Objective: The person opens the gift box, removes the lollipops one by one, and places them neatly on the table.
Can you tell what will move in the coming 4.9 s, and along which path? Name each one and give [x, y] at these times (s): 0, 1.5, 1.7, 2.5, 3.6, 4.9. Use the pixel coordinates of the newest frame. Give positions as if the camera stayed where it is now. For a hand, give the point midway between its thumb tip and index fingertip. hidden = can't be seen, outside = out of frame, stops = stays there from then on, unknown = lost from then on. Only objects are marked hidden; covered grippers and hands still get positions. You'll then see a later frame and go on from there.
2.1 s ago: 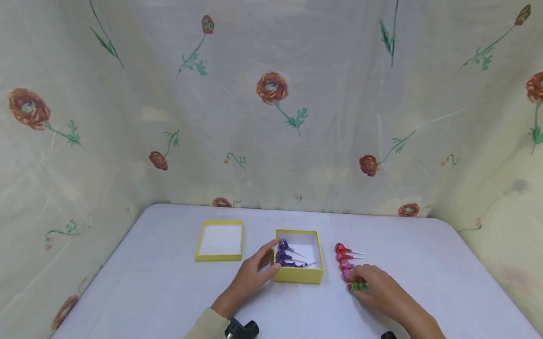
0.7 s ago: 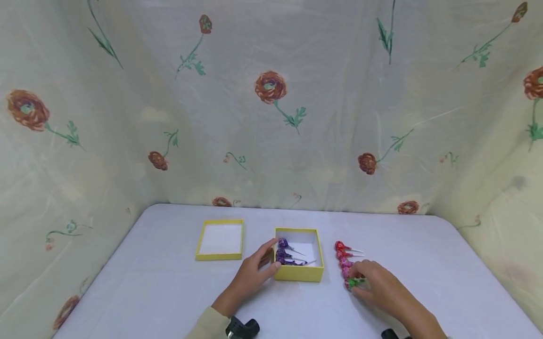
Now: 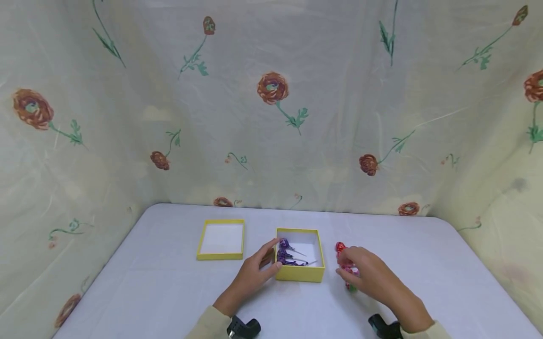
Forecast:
purple lollipop: [283, 254] [283, 254] [283, 254] [284, 253] [284, 252] [290, 246]
right hand: [338, 261] [290, 237] [288, 239] [288, 245] [289, 247] [289, 240]

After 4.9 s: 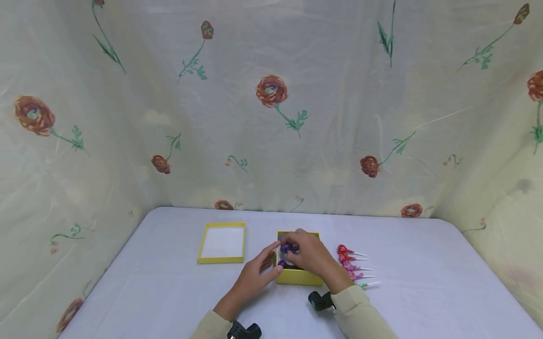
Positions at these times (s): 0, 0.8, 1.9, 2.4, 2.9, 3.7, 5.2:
purple lollipop: [291, 249] [305, 241] [356, 242] [369, 248] [374, 254] [373, 253] hidden
right hand: [289, 243] [304, 237] [353, 238] [366, 242] [369, 248] [369, 249] [358, 242]

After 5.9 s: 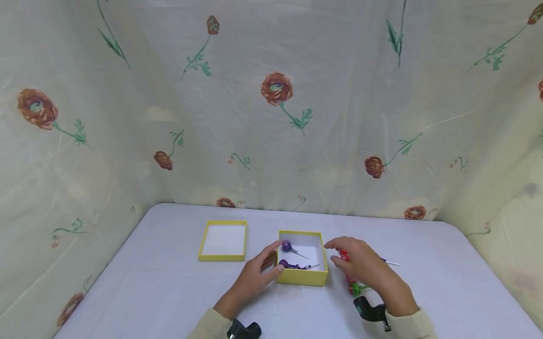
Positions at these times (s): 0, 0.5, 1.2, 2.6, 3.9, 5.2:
purple lollipop: [286, 265] [286, 265] [286, 265] [286, 263] [288, 259] [318, 246]
right hand: [329, 247] [307, 249] [290, 249] [289, 256] [291, 252] [317, 241]

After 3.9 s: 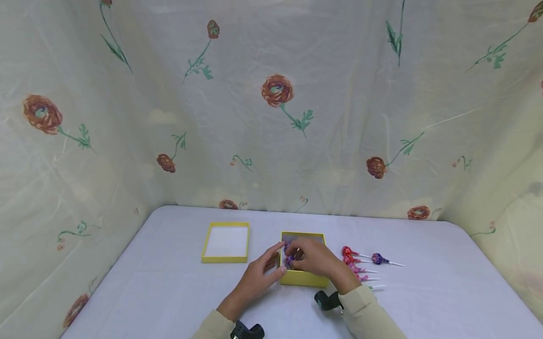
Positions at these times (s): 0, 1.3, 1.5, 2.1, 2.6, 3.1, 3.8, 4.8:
purple lollipop: [290, 260] [321, 247] [331, 249] [359, 257] [371, 259] [377, 263] [380, 264] [380, 265]
right hand: [293, 253] [319, 242] [329, 244] [353, 251] [364, 253] [370, 257] [374, 258] [375, 259]

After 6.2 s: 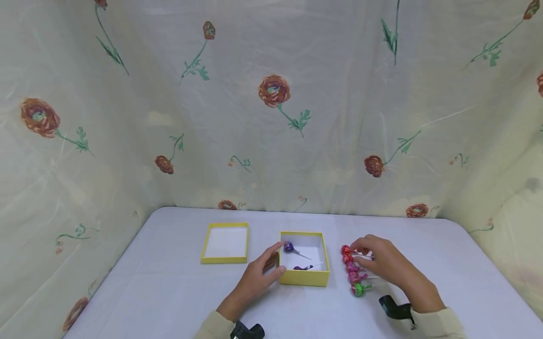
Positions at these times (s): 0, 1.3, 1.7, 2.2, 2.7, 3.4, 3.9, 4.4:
purple lollipop: [299, 268] [299, 268] [298, 268] [297, 268] [296, 267] [298, 262] [307, 253] [339, 255]
right hand: [351, 249] [301, 255] [297, 258] [295, 263] [296, 264] [297, 256] [306, 250] [335, 252]

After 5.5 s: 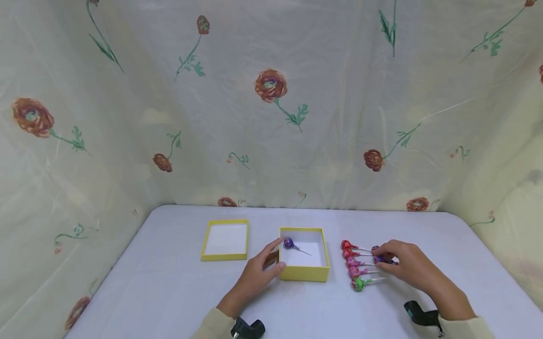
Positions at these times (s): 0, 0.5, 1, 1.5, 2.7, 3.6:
right hand: [373, 253] [381, 257] [379, 260] [378, 262] [360, 256] [332, 250]

